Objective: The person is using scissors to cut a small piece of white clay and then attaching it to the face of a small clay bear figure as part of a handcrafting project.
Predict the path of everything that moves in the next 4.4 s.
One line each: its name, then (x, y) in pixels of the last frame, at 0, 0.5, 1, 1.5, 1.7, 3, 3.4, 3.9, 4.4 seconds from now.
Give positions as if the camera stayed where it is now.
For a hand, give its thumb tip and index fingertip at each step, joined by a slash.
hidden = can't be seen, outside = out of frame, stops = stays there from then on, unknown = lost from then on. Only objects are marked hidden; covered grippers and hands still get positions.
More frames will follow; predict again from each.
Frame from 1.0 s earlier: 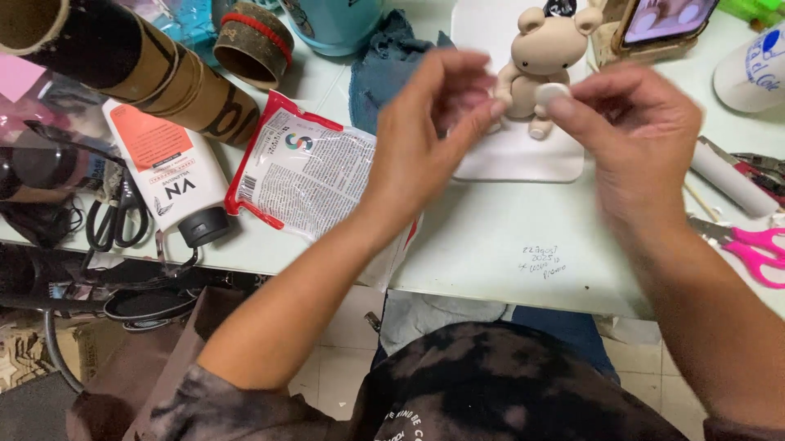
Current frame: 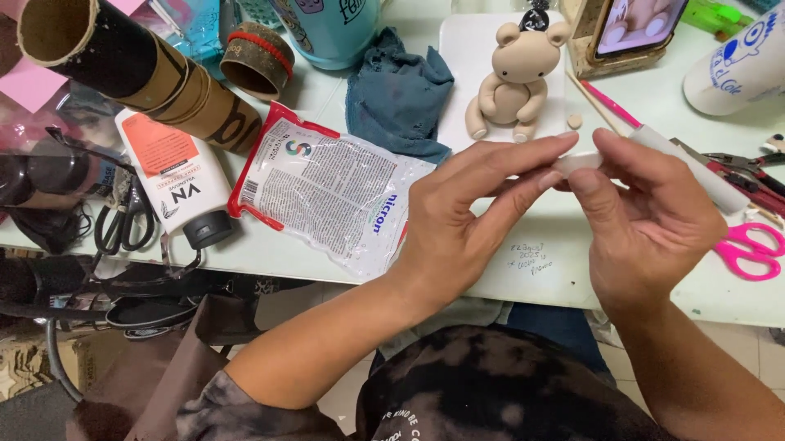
small white clay disc: (577, 162) (580, 166) (584, 167) (586, 171) (590, 165) (700, 190) (700, 192) (618, 184) (637, 203)
beige clay bear figure: (515, 82) (515, 82) (515, 82) (515, 82) (515, 82) (515, 82) (524, 83) (518, 92) (529, 152)
left hand: (550, 185)/(563, 142) (560, 195)/(568, 150) (563, 199)/(570, 148) (562, 185)/(566, 148) (568, 184)/(572, 146) (499, 129)/(482, 56) (510, 130)/(490, 74) (515, 125)/(488, 95) (539, 201)/(514, 158)
right hand: (577, 172)/(608, 141) (582, 173)/(613, 145) (586, 178)/(615, 146) (618, 177)/(631, 129) (607, 166)/(604, 146) (698, 191)/(703, 177) (705, 190)/(700, 181) (607, 187)/(618, 175) (625, 203)/(653, 186)

